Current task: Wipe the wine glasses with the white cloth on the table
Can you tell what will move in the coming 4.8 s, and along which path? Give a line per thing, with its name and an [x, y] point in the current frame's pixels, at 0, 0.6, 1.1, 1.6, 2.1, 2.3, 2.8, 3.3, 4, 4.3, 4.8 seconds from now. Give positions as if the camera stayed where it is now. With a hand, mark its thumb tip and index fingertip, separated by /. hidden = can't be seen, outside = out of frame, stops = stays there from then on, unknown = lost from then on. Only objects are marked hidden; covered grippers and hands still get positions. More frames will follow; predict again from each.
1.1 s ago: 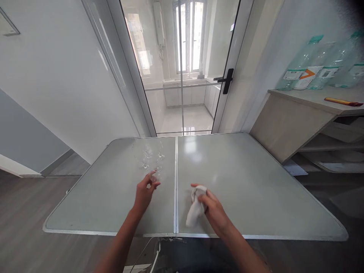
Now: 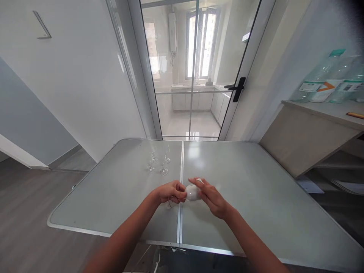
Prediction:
white cloth: [193, 191] [198, 193] [197, 188] [203, 175] [188, 188] [197, 183] [184, 186] [195, 178] [194, 183] [189, 197] [192, 192]
clear wine glass: [187, 194] [192, 198] [194, 192] [195, 191] [189, 194] [196, 193] [187, 177] [195, 189] [187, 180] [184, 184] [187, 182]
left hand: [190, 196]/[183, 201] [189, 196]/[183, 207] [196, 199]/[193, 197] [192, 188]/[200, 198] [190, 191]/[189, 198] [192, 198]/[189, 202] [191, 188]/[191, 192] [193, 194]/[194, 202] [193, 187]/[192, 198] [190, 188]/[190, 175] [196, 188]/[193, 176]
right hand: [200, 191]/[188, 180] [204, 185]/[192, 182] [202, 176]/[196, 176] [213, 171]/[205, 172] [191, 191]/[184, 188] [197, 177]/[195, 186] [183, 195]/[174, 187] [203, 170]/[197, 176] [194, 189]/[192, 189] [190, 192]/[185, 189] [192, 191]/[190, 194]

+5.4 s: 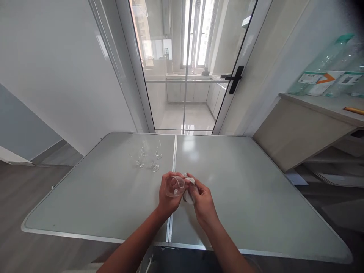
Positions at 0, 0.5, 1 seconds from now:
white cloth: [189, 190] [210, 196] outside
clear wine glass: [176, 187] [189, 159] [196, 155]
left hand: [186, 188]/[175, 176] [197, 163]/[189, 152] [206, 160]/[201, 149]
right hand: [190, 182]/[187, 174] [206, 187]/[204, 193] outside

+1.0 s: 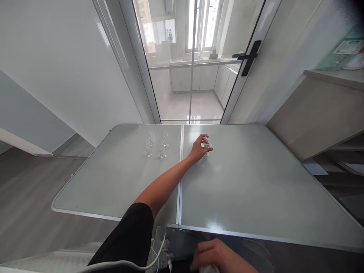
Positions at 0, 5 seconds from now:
white cloth: [208, 268] [271, 207]
left hand: [215, 149]/[210, 138] [157, 154]/[148, 153]
right hand: outside [282, 191]/[265, 188]

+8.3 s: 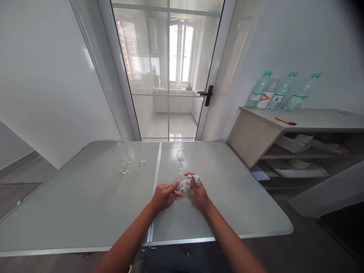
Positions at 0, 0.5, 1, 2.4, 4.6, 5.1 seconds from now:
white cloth: [188, 184] [195, 179] [202, 175] [173, 185] [169, 187] [169, 184]
clear wine glass: [181, 187] [180, 182] [178, 181] [176, 184] [164, 177] [163, 175]
left hand: [180, 192]/[181, 182] [176, 188]/[177, 179] [175, 185]/[176, 175] [173, 187]/[175, 188] [163, 177]/[166, 169] [165, 176]/[165, 169]

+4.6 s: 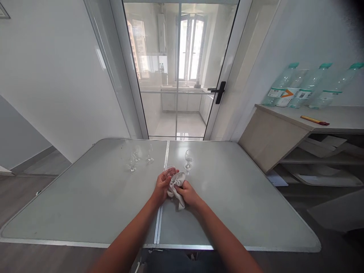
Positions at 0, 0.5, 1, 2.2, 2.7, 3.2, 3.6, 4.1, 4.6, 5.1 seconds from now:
white cloth: [177, 187] [177, 184] hidden [181, 187] [197, 185] [200, 183] [200, 183] [191, 187] [181, 185] [184, 186]
clear wine glass: [172, 177] [170, 175] [167, 175] [177, 183] [201, 170] [202, 164] [203, 161] stops
clear wine glass: [130, 161] [130, 161] [130, 161] [130, 161] [130, 161] [130, 161] [130, 161] [130, 161] [128, 162] [167, 179]
left hand: [171, 177]/[174, 169] [173, 176]/[172, 168] [171, 178]/[164, 165] [182, 190]/[178, 172] [181, 181]/[179, 173] [176, 175]/[174, 173] [175, 175]/[172, 173] [151, 171]/[155, 172] [139, 162]/[127, 162] [172, 173]/[168, 172]

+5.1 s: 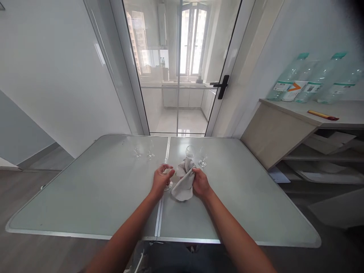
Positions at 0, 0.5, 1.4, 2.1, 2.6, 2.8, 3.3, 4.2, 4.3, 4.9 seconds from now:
white cloth: [184, 182] [183, 188] [182, 171] [180, 175] [180, 176] [180, 176] [178, 174] [185, 168] [186, 171] [180, 172]
clear wine glass: [167, 175] [170, 167] [178, 173] [177, 176] [176, 179] [173, 181] [174, 177] [173, 175] [172, 172] [179, 183]
left hand: [172, 169]/[168, 168] [180, 169]/[175, 168] [179, 180]/[177, 170] [179, 182]/[177, 173] [181, 185]/[179, 181] [181, 182]/[179, 185] [175, 181]/[175, 172] [167, 171]/[176, 177] [168, 170]/[175, 178] [180, 189]/[177, 190]
right hand: [191, 168]/[185, 168] [184, 181]/[181, 173] [183, 179]/[182, 162] [186, 172]/[182, 165] [185, 176]/[178, 169] [186, 174]/[179, 169] [180, 174]/[175, 166] [189, 171]/[185, 161] [182, 175]/[183, 163] [192, 166]/[180, 167]

